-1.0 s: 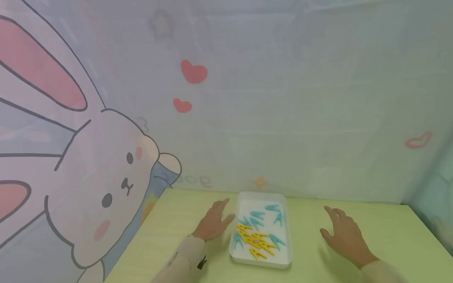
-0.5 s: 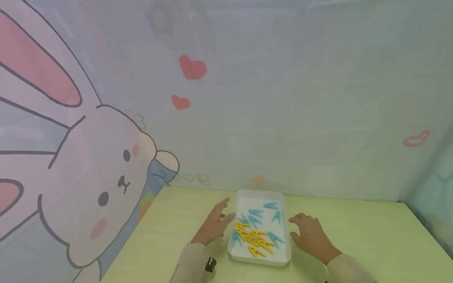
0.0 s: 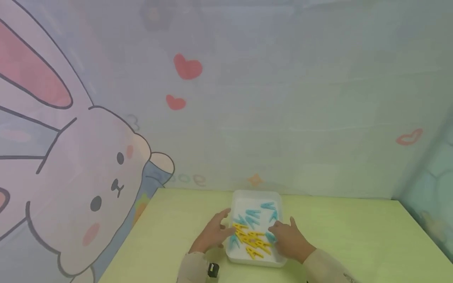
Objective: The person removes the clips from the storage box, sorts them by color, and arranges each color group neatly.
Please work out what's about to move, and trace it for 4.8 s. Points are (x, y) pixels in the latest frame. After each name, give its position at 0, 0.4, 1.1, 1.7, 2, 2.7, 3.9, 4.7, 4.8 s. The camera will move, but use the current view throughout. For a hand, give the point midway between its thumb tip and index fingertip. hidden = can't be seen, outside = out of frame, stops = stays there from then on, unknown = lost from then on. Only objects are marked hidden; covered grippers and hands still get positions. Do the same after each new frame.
blue clothespin: (271, 237) hidden hidden (276, 218) (283, 207) (300, 211) hidden (300, 214) (300, 214)
left hand: (232, 212) (233, 221) (230, 230) stops
right hand: (268, 231) (264, 236) (262, 235) (269, 211) (278, 202) (293, 208) (289, 196) (246, 208) (246, 212)

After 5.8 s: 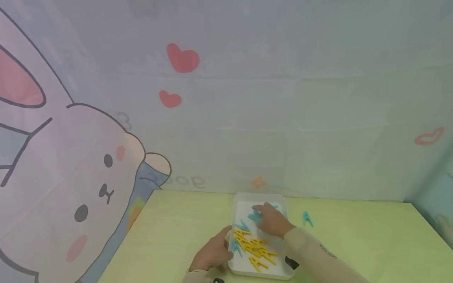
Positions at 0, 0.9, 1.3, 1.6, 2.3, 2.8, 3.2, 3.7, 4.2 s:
blue clothespin: (258, 216) (284, 199) (294, 206) (292, 207) (295, 210) (292, 213) (292, 210) hidden hidden
right hand: (253, 211) (277, 195) (286, 201) (285, 202) (290, 206) (289, 210) (289, 210) (279, 195) (257, 198)

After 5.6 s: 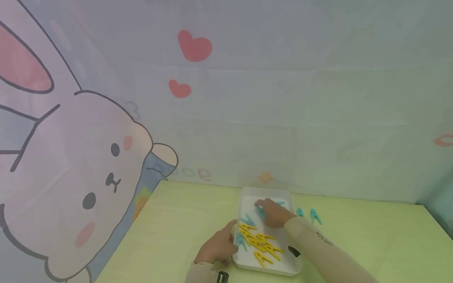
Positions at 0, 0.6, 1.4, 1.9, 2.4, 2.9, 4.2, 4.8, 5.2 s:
blue clothespin: (261, 211) (266, 207) (293, 195) (309, 201) (324, 208) (331, 217) (332, 221) stops
right hand: (257, 208) (260, 202) (286, 192) (301, 197) (314, 203) (323, 213) (327, 185) (288, 186) (273, 203)

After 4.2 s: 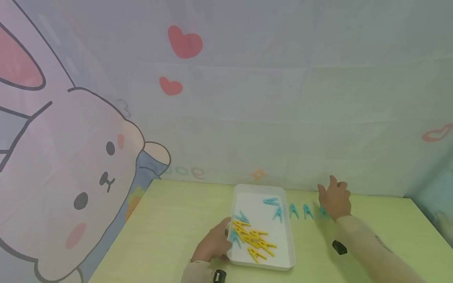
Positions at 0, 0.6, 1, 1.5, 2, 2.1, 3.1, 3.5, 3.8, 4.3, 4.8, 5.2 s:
blue clothespin: (277, 213) (277, 213) hidden hidden hidden hidden hidden (275, 200) (281, 196) (309, 196) (334, 201) (340, 206)
right hand: (318, 179) (281, 181) (267, 198) (265, 205) (265, 206) (265, 207) (265, 203) (269, 197) (277, 193) (303, 193) (324, 196) (331, 202)

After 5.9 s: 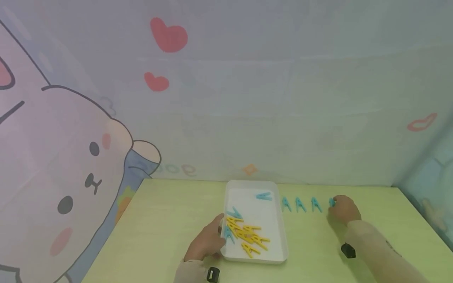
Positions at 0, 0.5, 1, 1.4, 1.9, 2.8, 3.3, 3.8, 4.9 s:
right hand: (325, 201) (325, 201) (324, 202) (322, 195) (309, 172) (259, 185) (257, 192) (255, 194) (259, 186)

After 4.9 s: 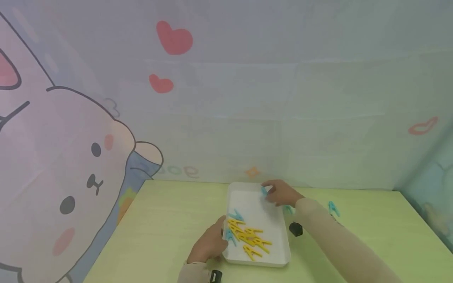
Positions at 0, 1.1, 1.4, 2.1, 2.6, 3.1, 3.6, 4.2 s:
blue clothespin: (264, 191) (318, 193) (334, 194) (345, 204) (344, 205) (345, 205) (345, 206) hidden
right hand: (261, 189) (309, 189) (324, 190) (336, 198) (336, 200) (336, 202) (337, 195) (326, 175)

